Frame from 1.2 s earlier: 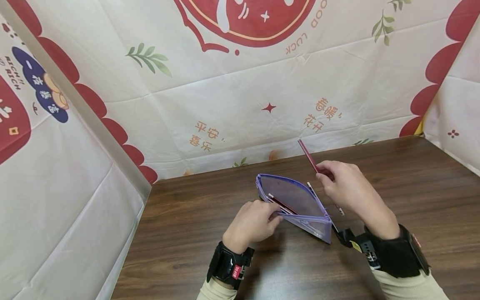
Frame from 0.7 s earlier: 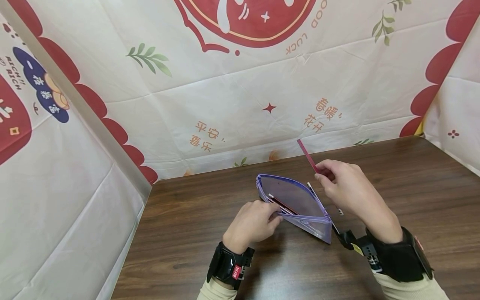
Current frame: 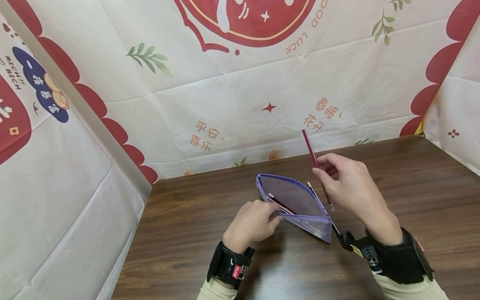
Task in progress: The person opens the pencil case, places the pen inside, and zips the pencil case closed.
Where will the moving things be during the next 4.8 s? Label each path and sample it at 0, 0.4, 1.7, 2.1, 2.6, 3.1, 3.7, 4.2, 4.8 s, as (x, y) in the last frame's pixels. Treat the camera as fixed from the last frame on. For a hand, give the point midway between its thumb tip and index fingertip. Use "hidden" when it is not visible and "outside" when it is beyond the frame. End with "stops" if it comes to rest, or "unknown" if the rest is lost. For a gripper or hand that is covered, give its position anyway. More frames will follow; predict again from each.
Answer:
red pencil: (318, 170) (316, 170) (303, 183) (302, 188) (302, 190) (303, 190) (291, 210) hidden hidden
right hand: (321, 171) (320, 169) (306, 185) (306, 189) (306, 192) (307, 192) (309, 191) (313, 187) (320, 185)

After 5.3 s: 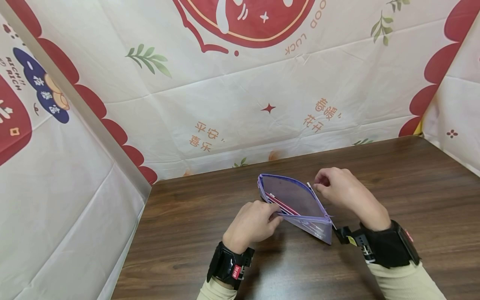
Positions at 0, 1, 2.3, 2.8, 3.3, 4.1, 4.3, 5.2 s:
black pencil with white eraser: (323, 208) (323, 208) (324, 208) (323, 207) (323, 207) (325, 197) (325, 193) (325, 188)
right hand: (323, 186) (326, 195) (330, 203) unknown

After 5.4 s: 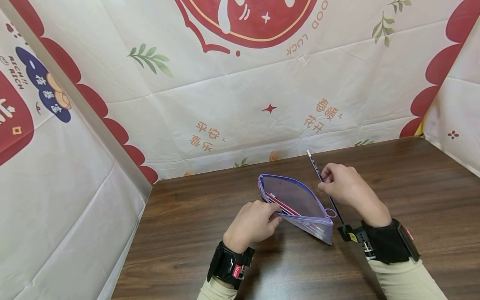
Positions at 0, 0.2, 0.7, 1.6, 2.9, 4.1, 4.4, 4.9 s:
black pencil with white eraser: (325, 187) (326, 186) (326, 184) (326, 179) (328, 171) (314, 174) (312, 174) (310, 174)
right hand: (329, 183) (330, 182) (330, 180) (332, 176) (336, 168) (323, 173) (321, 173) (317, 174)

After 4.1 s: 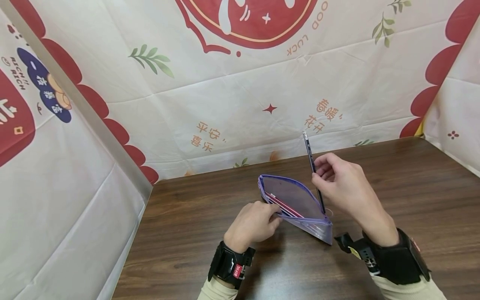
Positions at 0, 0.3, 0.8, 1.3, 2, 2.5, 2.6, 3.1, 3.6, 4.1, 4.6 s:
purple mesh pencil case: (296, 210) (296, 210) (296, 211) (296, 210) (295, 210) (296, 209) (296, 209) (296, 210) (296, 208) (290, 204) (282, 201)
black pencil with white eraser: (314, 173) (312, 173) (310, 174) (304, 179) (303, 189) (291, 209) (292, 209) (292, 210) (291, 207) hidden hidden
left hand: (286, 220) (286, 220) (285, 220) (285, 221) (285, 221) (286, 220) (286, 220) (288, 220) (288, 217) (280, 211) (275, 207)
right hand: (323, 172) (321, 173) (317, 174) (312, 178) (309, 187) (309, 190) (310, 189) (312, 190) (320, 193) (323, 198) (317, 206)

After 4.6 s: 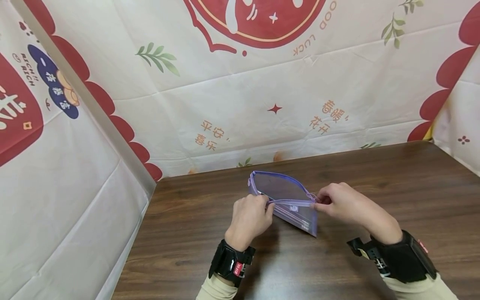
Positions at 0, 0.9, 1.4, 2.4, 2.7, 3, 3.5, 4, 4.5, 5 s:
left hand: (278, 208) (294, 197) (309, 197) (309, 196) (309, 197) (308, 197) (302, 196) (293, 194) (287, 194) (281, 194)
right hand: (321, 208) (315, 201) (314, 202) (318, 206) (320, 208) (321, 208) (324, 208) (333, 206) (337, 205) (342, 204)

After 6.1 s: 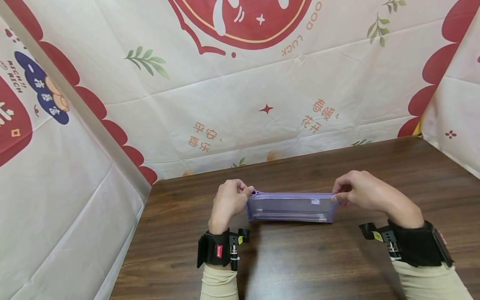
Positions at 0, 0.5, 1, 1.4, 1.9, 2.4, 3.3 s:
purple mesh pencil case: (291, 207) (293, 206) (292, 215) (288, 216) (288, 218) (290, 220) (291, 223)
left hand: (258, 192) (252, 190) (248, 201) (246, 202) (249, 202) (255, 203) (263, 179)
right hand: (342, 201) (346, 201) (343, 203) (334, 197) (326, 193) (326, 194) (313, 177)

